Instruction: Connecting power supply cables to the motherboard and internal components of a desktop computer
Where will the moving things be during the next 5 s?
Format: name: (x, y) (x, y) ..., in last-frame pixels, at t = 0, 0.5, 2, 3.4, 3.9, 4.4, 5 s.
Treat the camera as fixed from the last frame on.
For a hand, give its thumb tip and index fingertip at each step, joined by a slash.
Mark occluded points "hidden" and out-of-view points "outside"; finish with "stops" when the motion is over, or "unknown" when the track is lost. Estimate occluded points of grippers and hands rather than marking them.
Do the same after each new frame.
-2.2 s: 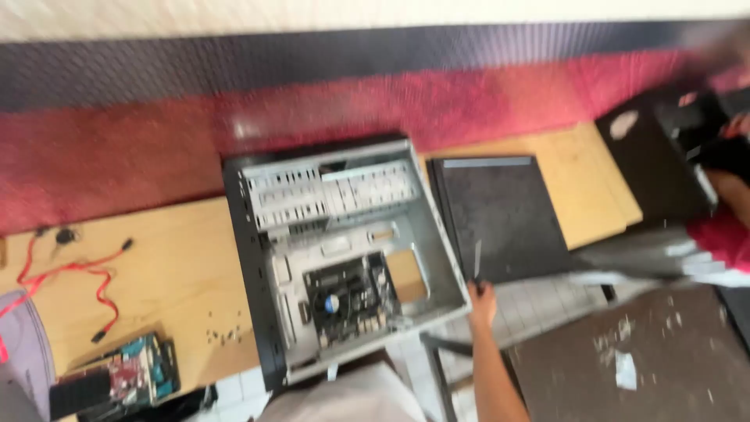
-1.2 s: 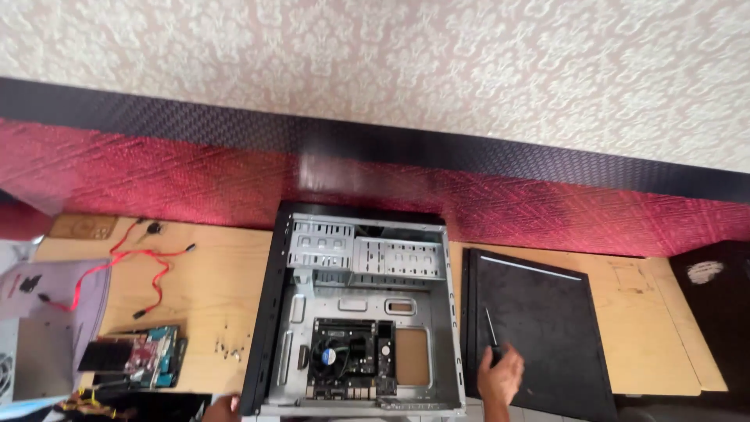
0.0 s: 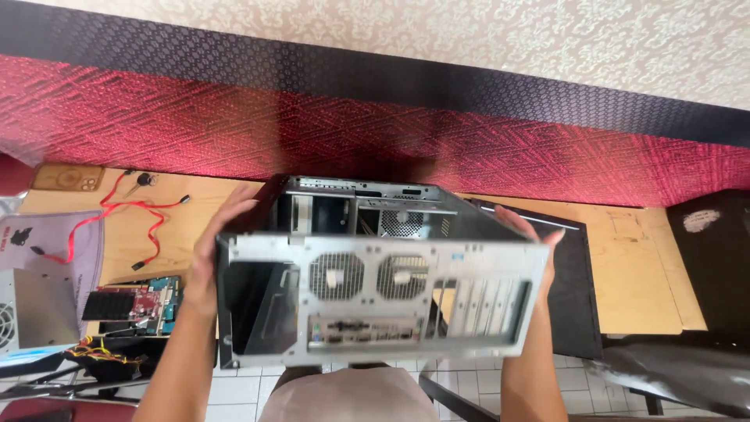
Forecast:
open desktop computer case: (377, 272) (382, 188) (369, 161) stops
bundle of thin case wires with connectors: hidden (373, 297) (369, 291) (401, 268) (382, 257) (381, 271) (399, 263)
left hand: (187, 258)/(254, 200) (234, 110)/(242, 111) (361, 316)/(351, 295) (389, 279)/(379, 259) (392, 267)/(385, 278) (377, 296)/(385, 306) (392, 254)/(395, 252)
right hand: (474, 300)/(463, 287) (494, 262)/(480, 244) (378, 305)/(383, 302) (407, 267)/(395, 276) (405, 284)/(415, 266) (409, 266)/(402, 281) (420, 251)/(410, 257)

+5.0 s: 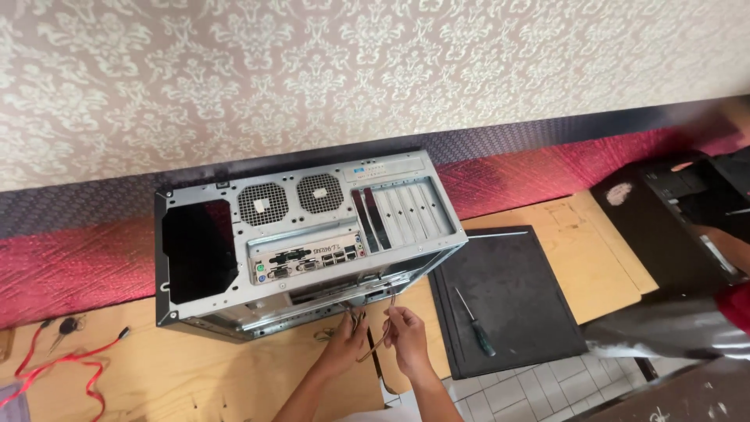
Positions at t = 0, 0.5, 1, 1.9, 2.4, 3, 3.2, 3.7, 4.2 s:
bundle of thin case wires with connectors: (375, 328) (375, 319) (369, 306) (392, 309) (393, 307) (393, 304) (392, 303) stops
left hand: (366, 319)/(368, 314) (370, 324)/(374, 322) (367, 305)/(366, 301) (384, 292)/(393, 318) (387, 290)/(390, 316) (387, 286)/(394, 310) (387, 288)/(394, 306) (374, 287)/(386, 302) (385, 302)/(379, 292)
right hand: (392, 307)/(384, 316) (386, 285)/(385, 303) unknown

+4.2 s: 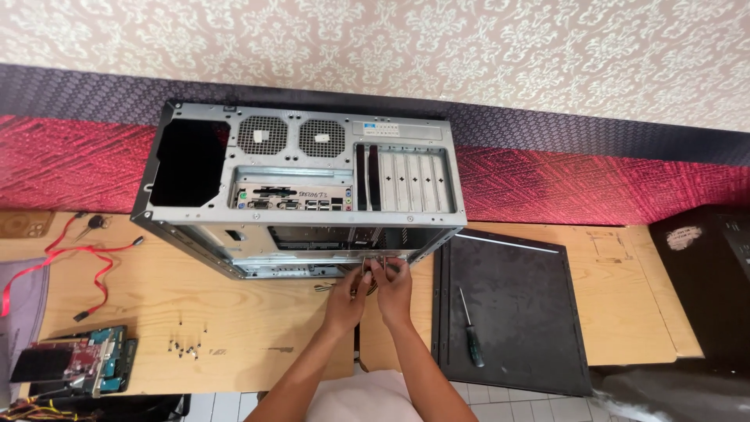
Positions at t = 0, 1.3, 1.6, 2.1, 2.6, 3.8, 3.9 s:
open desktop computer case: (305, 192) (305, 192) (305, 192) (305, 192) (305, 192) (309, 213) (310, 221)
bundle of thin case wires with connectors: (368, 275) (372, 280) (372, 276) (370, 272) (366, 277) (369, 296) (369, 296)
left hand: (368, 275)/(367, 266) (373, 288)/(373, 274) (373, 279)/(376, 272) (374, 270)/(376, 282) (372, 279)/(356, 263) (121, 317)/(159, 265) (107, 337)/(155, 291)
right hand: (375, 263)/(382, 259) (381, 269)/(383, 259) (386, 265)/(391, 262) (378, 274)/(369, 275) (371, 277)/(364, 286) (478, 284)/(450, 256) (483, 293)/(453, 268)

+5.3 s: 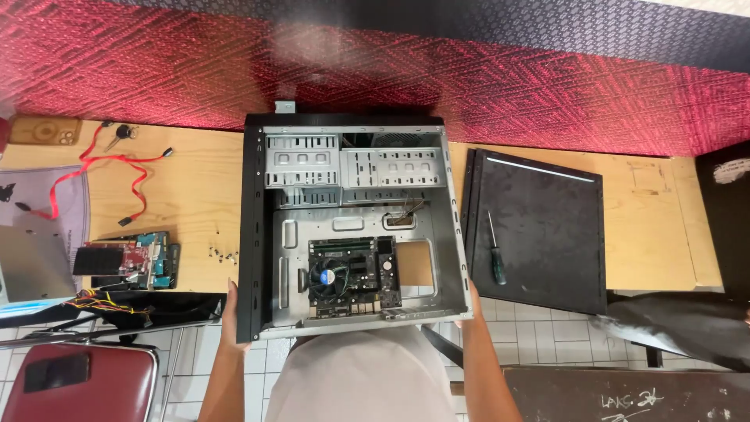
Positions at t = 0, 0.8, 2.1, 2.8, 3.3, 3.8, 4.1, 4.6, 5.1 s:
bundle of thin case wires with connectors: (404, 215) (401, 222) (399, 233) (398, 215) (402, 220) (398, 221) (391, 218) stops
left hand: (231, 284)/(256, 283) (278, 211)/(244, 201) (385, 244)/(377, 223) (394, 229)/(393, 226) (391, 222)/(399, 225) (397, 225)/(394, 229) (394, 226)/(392, 224) (368, 238)/(362, 226) (319, 182)/(320, 193)
right hand: (466, 276)/(449, 278) (398, 220)/(409, 207) (404, 243)/(416, 229) (399, 218)/(400, 217) (404, 226)/(401, 220) (396, 234)/(393, 225) (392, 229)/(391, 220) (393, 221)/(393, 222) (393, 222)/(395, 224)

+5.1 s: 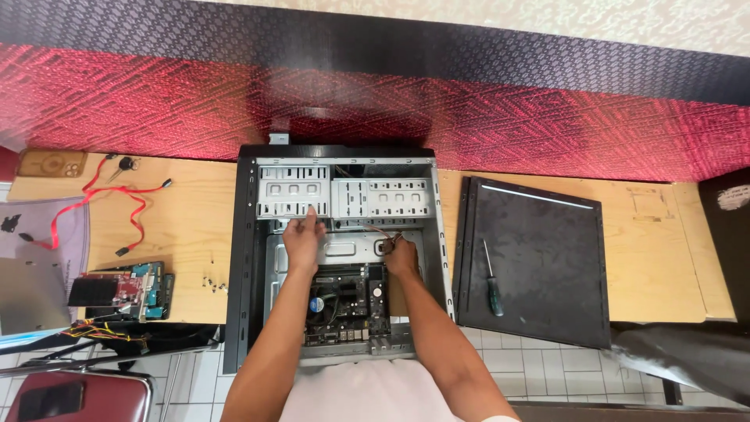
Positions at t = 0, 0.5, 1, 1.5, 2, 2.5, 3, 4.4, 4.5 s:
bundle of thin case wires with connectors: (382, 240) (388, 229) (391, 246) (389, 251) (371, 245) (368, 238) (371, 237) (397, 255) (397, 255)
left hand: (311, 211)/(313, 222) (317, 201)/(318, 209) (328, 217)/(324, 218) (372, 266)/(363, 250) (353, 248)/(352, 245) (342, 240)/(342, 237) (331, 232)/(329, 227) (354, 263)/(350, 249) (351, 258)/(347, 247)
right hand: (388, 248)/(390, 250) (394, 245)/(396, 248) (402, 268)/(398, 253) (404, 243)/(411, 231) (393, 240)/(394, 236) (399, 235)/(395, 230) (411, 244)/(408, 237) (381, 275)/(384, 286) (376, 283)/(381, 291)

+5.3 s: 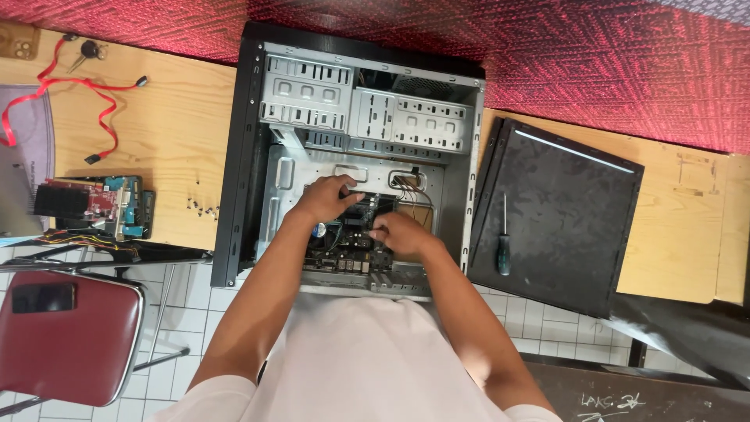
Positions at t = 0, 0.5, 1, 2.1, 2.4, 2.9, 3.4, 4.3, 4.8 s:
bundle of thin case wires with connectors: (408, 202) (410, 200) (408, 198) (385, 194) (375, 145) (379, 122) (379, 130) (377, 129) (380, 122)
left hand: (359, 197)/(353, 188) (359, 199)/(353, 186) (360, 198)/(354, 186) (370, 180)/(371, 188) (363, 139)/(365, 145) (375, 134)/(372, 120) (372, 129)/(378, 118) stops
right hand: (370, 233)/(373, 237) (373, 232)/(370, 234) (387, 223)/(378, 219) (391, 203)/(385, 201) (387, 147)/(382, 146) (391, 127)/(385, 121) (383, 136)/(381, 126) stops

